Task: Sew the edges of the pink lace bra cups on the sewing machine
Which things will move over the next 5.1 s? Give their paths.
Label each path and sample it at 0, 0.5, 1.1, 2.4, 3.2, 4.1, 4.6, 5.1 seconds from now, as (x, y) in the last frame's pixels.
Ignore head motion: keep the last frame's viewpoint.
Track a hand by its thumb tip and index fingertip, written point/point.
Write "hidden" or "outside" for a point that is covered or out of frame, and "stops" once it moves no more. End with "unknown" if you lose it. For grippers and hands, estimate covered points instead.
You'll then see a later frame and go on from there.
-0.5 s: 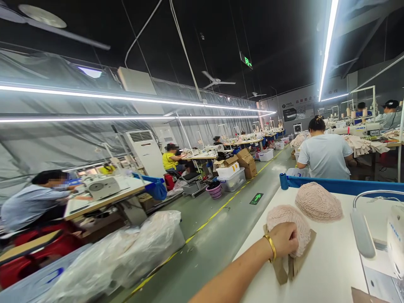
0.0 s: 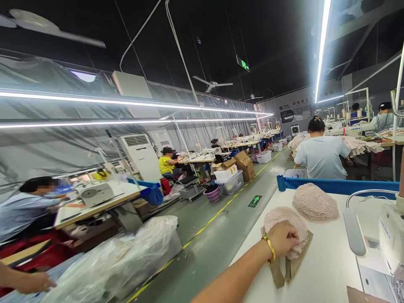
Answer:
pink lace bra cup: (289, 222) outside outside outside outside outside outside outside
left hand: (301, 245)/(297, 244) (357, 292)/(345, 285) outside outside outside outside outside outside

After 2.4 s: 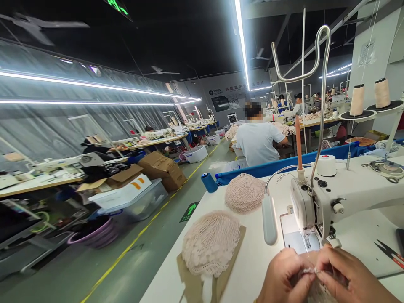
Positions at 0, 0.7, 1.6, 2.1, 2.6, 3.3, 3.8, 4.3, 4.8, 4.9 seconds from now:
pink lace bra cup: (316, 282) (313, 282) (315, 288) (322, 277) (321, 272) (322, 270) (321, 266) (314, 255) (311, 247) (311, 248)
left hand: (316, 277)/(313, 284) (317, 284)/(313, 273) (315, 288)/(304, 285) (313, 267)/(311, 276) (314, 270)/(311, 265) (315, 267)/(310, 258) (319, 279)/(310, 260) (300, 274)/(306, 271) (302, 262)/(305, 269) (309, 268)/(307, 269)
right hand: (316, 273)/(324, 282) (321, 275)/(325, 288) (321, 276)/(326, 288) (321, 258)/(319, 263) (330, 263)/(315, 264) (326, 250)/(311, 246) (328, 253)/(314, 247) (328, 261)/(321, 267) (323, 248)/(316, 246) (325, 247)/(317, 241)

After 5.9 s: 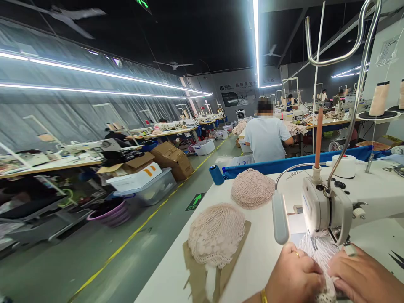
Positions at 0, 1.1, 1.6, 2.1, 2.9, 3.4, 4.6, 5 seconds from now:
pink lace bra cup: (321, 261) (316, 247) (319, 253) (317, 248) (314, 241) (310, 237) (320, 267) (326, 270)
left hand: (326, 287)/(322, 283) (309, 264)/(319, 265) outside/(319, 292) (318, 273)/(316, 275) (316, 264)/(316, 267) (314, 256)/(314, 261) (301, 269)/(303, 273) (316, 278)/(317, 277)
right hand: (336, 274)/(339, 289) (335, 255)/(322, 259) outside/(336, 299) (333, 278)/(331, 280) (334, 268)/(324, 262) (332, 260)/(321, 249) (346, 250)/(336, 256) (346, 269)/(339, 278)

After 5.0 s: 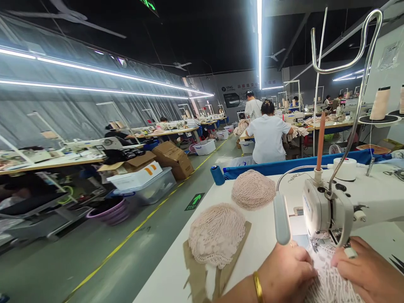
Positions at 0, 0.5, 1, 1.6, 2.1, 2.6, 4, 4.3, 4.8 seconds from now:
pink lace bra cup: (326, 273) (326, 271) (324, 269) (321, 258) (317, 251) (308, 234) (299, 276) (298, 287) (308, 290)
left hand: (316, 280)/(317, 279) (325, 297)/(316, 282) (315, 274)/(313, 271) (321, 290)/(314, 282) (321, 287)/(317, 282) (315, 260)/(312, 263) (303, 279)/(293, 258) (298, 270)/(294, 265) (312, 275)/(305, 259)
right hand: (346, 272)/(339, 280) (347, 288)/(338, 294) (348, 270)/(328, 271) (347, 278)/(327, 281) (347, 285)/(328, 286) (345, 267)/(319, 257) (323, 285)/outside (314, 282)/(307, 277) (315, 276)/(326, 286)

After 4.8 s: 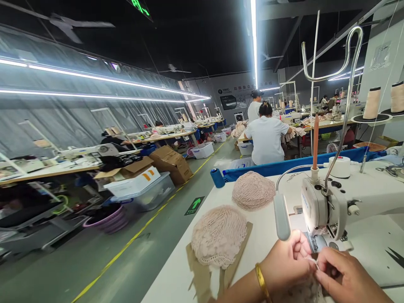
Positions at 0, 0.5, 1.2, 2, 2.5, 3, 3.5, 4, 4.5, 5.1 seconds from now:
pink lace bra cup: (309, 284) (312, 274) (315, 274) (315, 274) (317, 274) (320, 275) (318, 268) (317, 264) (314, 259) (314, 252)
left hand: (313, 270)/(306, 255) (313, 269)/(309, 269) (322, 272)/(323, 268) (323, 272)/(317, 268) (314, 268)/(310, 261) (316, 261)/(315, 268) (315, 259)/(314, 263) (312, 255)/(312, 264) (319, 278)/(307, 274) (308, 262)/(316, 256)
right hand: (316, 271)/(327, 280) (320, 265)/(320, 269) (323, 261)/(329, 275) unknown

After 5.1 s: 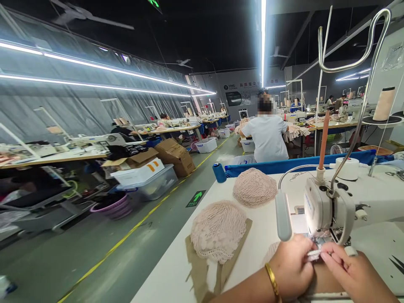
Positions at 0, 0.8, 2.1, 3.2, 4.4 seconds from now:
pink lace bra cup: (313, 254) (313, 266) (310, 250) (304, 235) (324, 260)
left hand: (306, 264)/(315, 259) (314, 280)/(314, 280) (320, 281)/(315, 278) (309, 258)/(308, 258) (319, 281)/(313, 278)
right hand: (324, 253)/(323, 263) (327, 268)/(329, 284) (344, 274)/(326, 275) (332, 270)/(313, 264) (343, 281)/(335, 289)

